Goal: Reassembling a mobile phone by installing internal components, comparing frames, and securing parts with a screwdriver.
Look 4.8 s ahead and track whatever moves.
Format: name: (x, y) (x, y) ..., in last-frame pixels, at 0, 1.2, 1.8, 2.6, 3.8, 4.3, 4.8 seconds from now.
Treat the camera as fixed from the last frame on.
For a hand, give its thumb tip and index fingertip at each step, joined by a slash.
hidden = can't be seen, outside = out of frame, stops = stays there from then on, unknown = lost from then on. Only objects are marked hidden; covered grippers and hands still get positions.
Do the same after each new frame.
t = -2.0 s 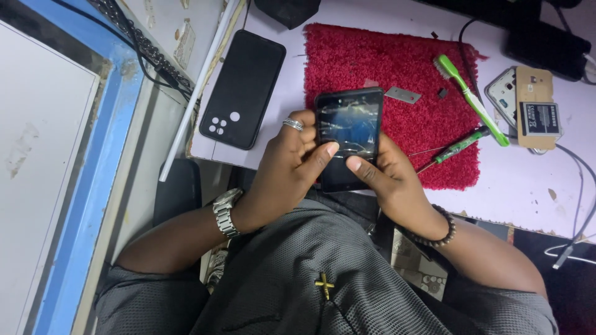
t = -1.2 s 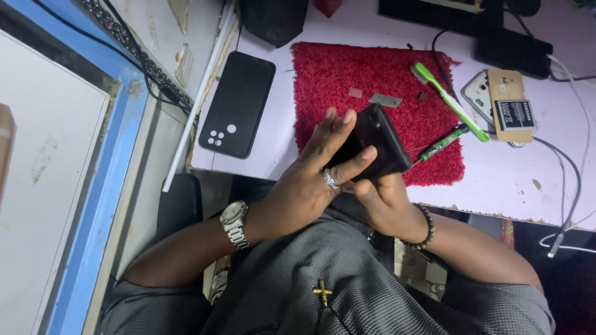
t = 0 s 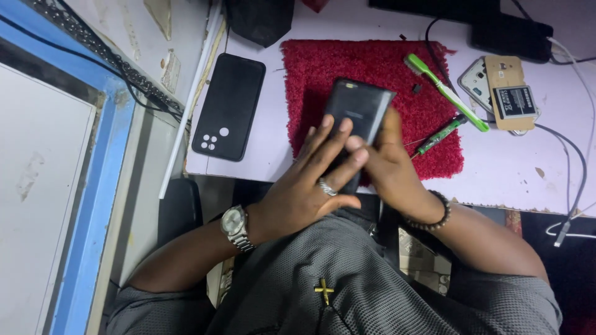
black Tecno smartphone: (353, 130) (310, 127) (311, 111) (311, 111) (311, 111) (310, 125) (228, 95)
white phone chassis: (478, 84) (478, 84) (471, 73) (319, 134) (294, 128) (453, 51) (454, 47)
gold back cover with battery: (510, 94) (510, 91) (495, 66) (390, 109) (381, 123) stops
left hand: (361, 209)/(365, 154) (364, 204)/(350, 164) (370, 209)/(372, 166) (280, 134)/(306, 105) (310, 147)/(302, 106) (347, 180)/(342, 132) (257, 133)/(250, 118)
right hand: (352, 141)/(360, 111) (483, 123)/(530, 91) (473, 116)/(528, 56) (382, 126)/(399, 69) (328, 192)/(321, 155) (480, 89)/(478, 76) (485, 85)/(473, 77)

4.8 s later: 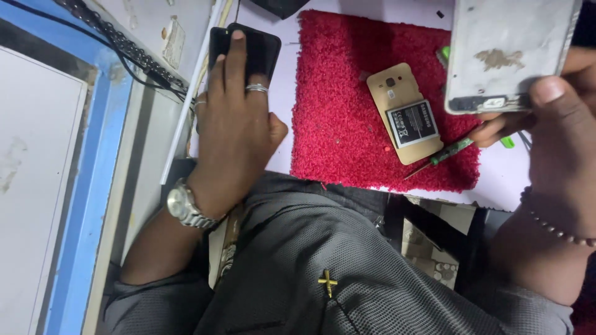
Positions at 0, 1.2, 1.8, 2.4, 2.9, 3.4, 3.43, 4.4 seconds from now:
white phone chassis: (512, 33) (309, 117) (324, 114) (312, 109) (307, 108) (301, 107) (300, 107) (305, 111)
gold back cover with battery: (405, 114) (496, 67) stops
small metal blade: (401, 88) (401, 88) (390, 87) (376, 137) (361, 150) (360, 149) stops
left hand: (265, 116)/(258, 98) (332, 129)/(348, 117) (337, 131)/(354, 102) (335, 131)/(344, 102) (331, 129)/(340, 100) (314, 115)/(334, 101) (314, 116)/(334, 101) (321, 122)/(342, 110)
right hand: (542, 83)/(524, 71) (478, 98)/(555, 39) (392, 103)/(395, 72) (378, 152)/(385, 142) (363, 165)/(368, 152) (355, 156)/(357, 167) (354, 155)/(357, 173) (361, 156)/(370, 150)

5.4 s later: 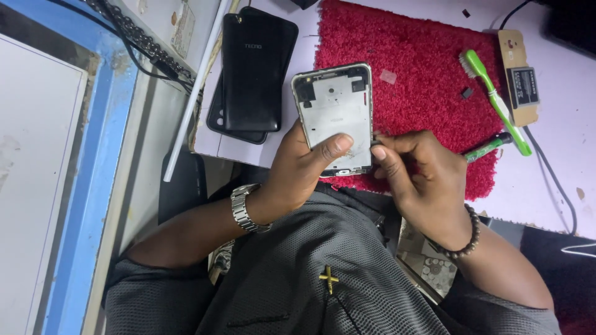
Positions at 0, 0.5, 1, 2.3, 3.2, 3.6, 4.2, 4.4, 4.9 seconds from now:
white phone chassis: (335, 119) (339, 121) (343, 125) (373, 124) (384, 135) (376, 138) (339, 110) (341, 110) (371, 128)
small metal blade: (376, 142) (399, 136) (395, 145) hidden hidden hidden hidden hidden hidden
left hand: (347, 139)/(347, 104) (352, 141)/(347, 104) (351, 145)/(344, 108) (378, 189)/(362, 103) (368, 192)/(384, 106) (367, 187)/(372, 98) (347, 156)/(318, 65) (356, 160)/(317, 67) (360, 185)/(372, 101)
right hand: (378, 152)/(384, 148) (408, 142)/(407, 137) (378, 145)/(369, 137) (387, 165)/(388, 161) (389, 170)/(387, 168) (388, 168)/(382, 166) (357, 181)/(366, 161) (358, 178)/(363, 158) (429, 158)/(403, 137)

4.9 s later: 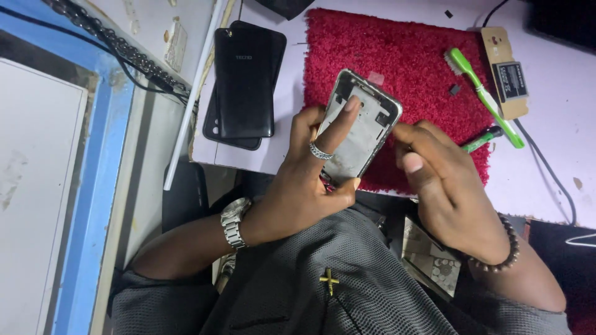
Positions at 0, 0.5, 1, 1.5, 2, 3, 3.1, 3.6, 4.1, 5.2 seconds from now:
white phone chassis: (356, 130) (350, 128) (353, 138) (349, 135) (347, 161) (351, 125) (352, 125) (347, 123) (346, 133) (350, 133)
small metal blade: hidden (391, 155) (390, 150) (385, 144) (415, 163) (419, 135) (424, 133) (390, 147) (382, 151) (389, 151)
left hand: (351, 185)/(353, 104) (333, 167)/(348, 121) (334, 165)/(360, 142) (339, 164)/(362, 143) (321, 206)/(357, 117) (341, 180)/(369, 127) (337, 173)/(369, 126) (338, 163)/(362, 128) (346, 163)/(362, 138) (350, 182)/(362, 132)
right hand: (412, 156)/(389, 137) (384, 171)/(414, 168) (383, 163)/(411, 163) (384, 153)/(403, 159) (409, 173)/(436, 160) (423, 137)/(429, 127) (423, 145)/(421, 129) (387, 159)/(397, 171) (378, 160)/(388, 175) (387, 167)/(397, 176)

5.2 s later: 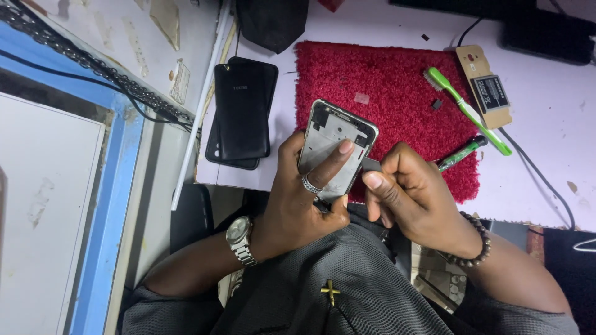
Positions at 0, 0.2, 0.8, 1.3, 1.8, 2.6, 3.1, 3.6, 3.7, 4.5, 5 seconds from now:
white phone chassis: (336, 151) (336, 150) (337, 148) (336, 140) (339, 143) (334, 152) (332, 152) (330, 165) (325, 168) (325, 171) (320, 153)
small metal blade: (371, 165) (370, 163) (370, 173) (367, 165) (374, 164) (370, 163) (368, 158) (426, 156) (437, 151) hidden hidden
left hand: (341, 196)/(343, 149) (343, 197)/(340, 145) (346, 190)/(344, 149) (340, 181)/(348, 144) (343, 181)/(350, 148) (355, 174)/(346, 151) (349, 156)/(317, 169) (320, 177)/(335, 134) (297, 177)/(350, 165) (289, 174)/(355, 172) (295, 160)/(344, 124)
right hand: (370, 180)/(380, 188) (370, 178)/(380, 189) (370, 188)/(382, 196) (362, 177)/(374, 187) (370, 173)/(382, 188) (364, 173)/(374, 185) (358, 166)/(370, 180) (421, 171)/(435, 174) (426, 171)/(436, 134) (390, 170)/(382, 159) (373, 163)/(381, 150)

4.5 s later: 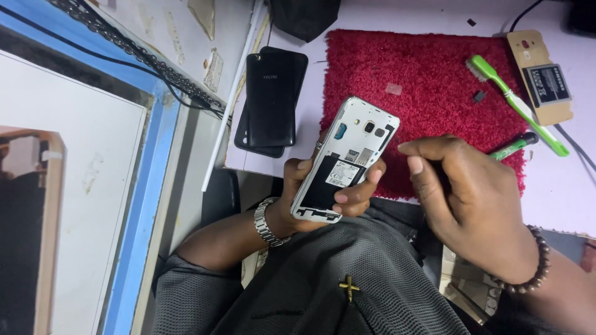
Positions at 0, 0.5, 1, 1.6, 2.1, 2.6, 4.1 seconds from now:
white phone chassis: (346, 160) (343, 142) (344, 140) (345, 138) (344, 138) (341, 141) (341, 159)
small metal blade: hidden hidden (386, 158) (371, 161) (371, 159) hidden hidden
left hand: (309, 161)/(377, 162) (315, 147)/(371, 114) (354, 159)/(346, 133) (349, 153)/(340, 137) (350, 150)/(340, 134) (336, 151)/(339, 129) (294, 139)/(340, 109)
right hand: (415, 162)/(407, 150) (397, 154)/(407, 141) (374, 163)/(369, 161) (353, 163)/(369, 169) (352, 162)/(370, 172) (364, 157)/(367, 167) (364, 173)/(373, 178)

